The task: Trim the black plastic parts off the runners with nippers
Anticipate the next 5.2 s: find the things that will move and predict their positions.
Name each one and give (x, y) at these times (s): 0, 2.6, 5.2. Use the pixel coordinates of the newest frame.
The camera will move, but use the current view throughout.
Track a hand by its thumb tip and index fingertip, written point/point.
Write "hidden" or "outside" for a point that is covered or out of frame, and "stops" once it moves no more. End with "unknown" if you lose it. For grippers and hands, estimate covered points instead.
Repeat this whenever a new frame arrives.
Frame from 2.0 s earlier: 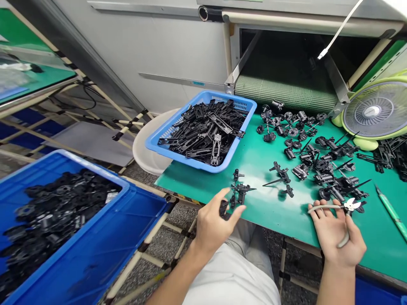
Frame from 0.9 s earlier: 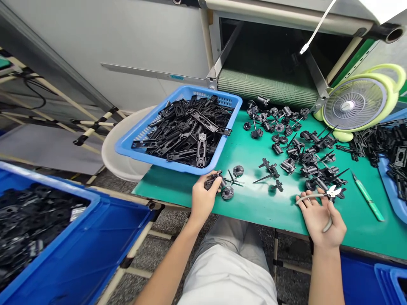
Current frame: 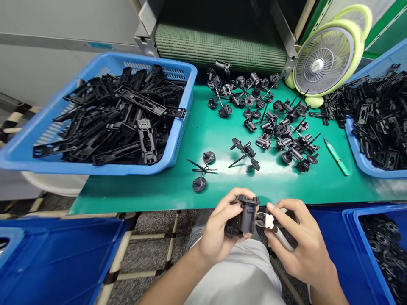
grey-handled nippers: (271, 223) (269, 199) (298, 184)
right hand: (272, 230)/(267, 206) (267, 209)/(264, 189) (294, 183)/(298, 177)

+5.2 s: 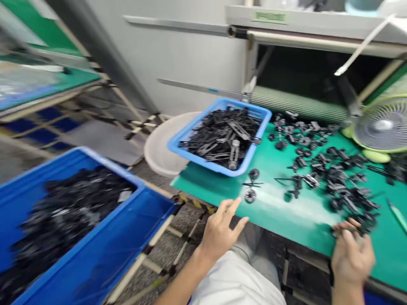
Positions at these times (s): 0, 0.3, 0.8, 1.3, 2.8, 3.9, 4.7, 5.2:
grey-handled nippers: (355, 235) (365, 235) (297, 239) (295, 238) (336, 221) (308, 240) (299, 203) (356, 217)
black plastic runner: (252, 184) (255, 179) (294, 215) (294, 217) (277, 209) (307, 226) (282, 179) (282, 179)
black plastic disc: (250, 196) (253, 191) (281, 214) (283, 218) (270, 213) (271, 215) (246, 197) (313, 218)
black plastic disc: (254, 175) (259, 170) (310, 214) (308, 220) (264, 212) (282, 227) (238, 190) (288, 195)
left hand: (237, 213)/(234, 198) (259, 190)/(257, 189) (276, 197)/(283, 213) (277, 202)/(283, 216) (281, 211)/(278, 208) (291, 216)/(291, 218) (259, 190)/(257, 184) (343, 221)/(328, 204)
right hand: (350, 232)/(356, 228) (350, 234)/(350, 225) (288, 243)/(282, 237) (286, 239)/(285, 241) (337, 230)/(322, 219) (298, 245)/(299, 249) (297, 209)/(300, 212) (358, 216)/(341, 207)

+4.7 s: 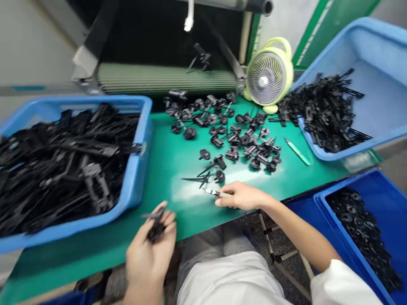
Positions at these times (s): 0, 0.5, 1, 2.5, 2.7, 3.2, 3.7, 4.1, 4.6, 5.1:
grey-handled nippers: (218, 194) (263, 174) (268, 171) (267, 180) (264, 172) (268, 172) (254, 192) (249, 184) (259, 178) (254, 184)
black plastic runner: (214, 164) (214, 164) (214, 164) (214, 164) (214, 164) (222, 179) (226, 185) (226, 187) (220, 177) (208, 196)
black plastic disc: (155, 232) (238, 202) hidden hidden hidden hidden hidden hidden hidden hidden
black plastic disc: (156, 220) (239, 187) hidden hidden hidden hidden hidden hidden hidden hidden
black plastic bracket: hidden hidden hidden hidden hidden (216, 169) (214, 181) (217, 187) (207, 191) (167, 206)
black plastic disc: hidden hidden hidden hidden hidden hidden hidden hidden (228, 189) (203, 211)
black plastic disc: hidden hidden hidden hidden hidden hidden hidden hidden (214, 168) (206, 181)
left hand: (162, 217)/(162, 207) (250, 191)/(239, 180) (396, 215)/(384, 192) outside (102, 269)/(101, 251) (212, 171)/(216, 172) (222, 200)/(217, 194) (221, 189)/(214, 170) (208, 180)/(208, 183) (166, 192)/(173, 191)
right hand: (217, 203)/(222, 202) (261, 175)/(253, 172) (269, 170)/(261, 169) (271, 177)/(263, 173) (268, 177)/(259, 174) (271, 175)/(262, 172) (253, 203)/(245, 194) (251, 192)/(243, 184) (261, 185)/(252, 179) (251, 197)/(245, 188)

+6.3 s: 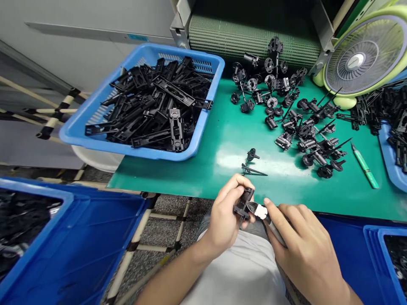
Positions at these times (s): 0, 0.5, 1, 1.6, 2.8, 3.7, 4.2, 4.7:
grey-handled nippers: (263, 214) hidden hidden (293, 205) (269, 212) (256, 174) (290, 183) (303, 179)
black plastic runner: (251, 170) (251, 170) (251, 170) (254, 169) (273, 196) (253, 163) (264, 154) (261, 150)
black plastic disc: (242, 182) (242, 182) (242, 182) (241, 180) (254, 198) (241, 168) (240, 169) hidden
black plastic disc: (252, 155) (252, 155) (252, 155) (266, 159) (289, 192) (268, 160) stops
left hand: (247, 186)/(250, 190) outside/(7, 233) (112, 220)/(113, 204) (238, 167)/(244, 183) (247, 180)/(256, 211) (235, 154)/(237, 177) (241, 160)/(237, 168) (268, 168)/(266, 163)

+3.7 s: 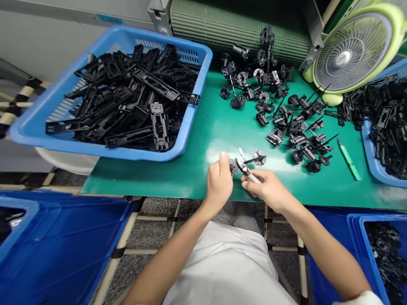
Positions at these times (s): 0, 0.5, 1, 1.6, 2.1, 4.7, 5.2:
grey-handled nippers: (247, 172) (281, 180) (294, 176) (268, 207) (264, 194) hidden (306, 169)
black plastic runner: (244, 162) (255, 152) (253, 147) (270, 183) (264, 172) outside hidden
black plastic disc: (259, 158) (260, 162) (259, 161) (253, 189) (249, 179) hidden hidden
left hand: (225, 153)/(229, 176) (232, 159)/(229, 167) (260, 165)/(258, 160) (241, 174)/(251, 187) (239, 167)/(248, 178) outside (79, 193)/(83, 180)
right hand: (242, 186)/(244, 187) (277, 188)/(269, 185) (295, 186)/(282, 180) (258, 212)/(255, 212) (253, 199)/(255, 200) unknown

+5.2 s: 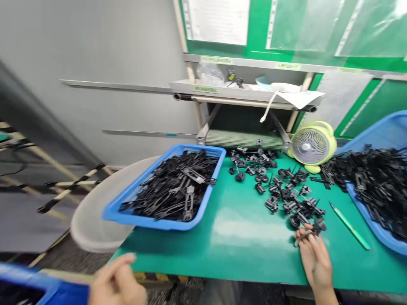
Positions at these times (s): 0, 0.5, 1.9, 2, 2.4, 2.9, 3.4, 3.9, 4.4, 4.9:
grey-handled nippers: (308, 235) (311, 227) (313, 228) stops
black plastic runner: hidden hidden (257, 172) (258, 174) (259, 197) (258, 218) (256, 215) (248, 232) (268, 231) (252, 218)
black plastic bracket: hidden hidden hidden hidden (250, 201) (244, 210) (242, 225) (231, 239) (248, 229) (228, 216)
black plastic bracket: hidden hidden hidden hidden (271, 203) (271, 226) (269, 209) (257, 234) (255, 224) (235, 213)
left hand: (137, 258)/(142, 246) (265, 156)/(258, 156) (253, 167)/(248, 170) (256, 165)/(252, 167) (257, 196)/(252, 194) (248, 213)/(242, 206) (248, 212)/(245, 221) (247, 233)/(241, 222) (260, 227)/(256, 222) (240, 216)/(237, 210)

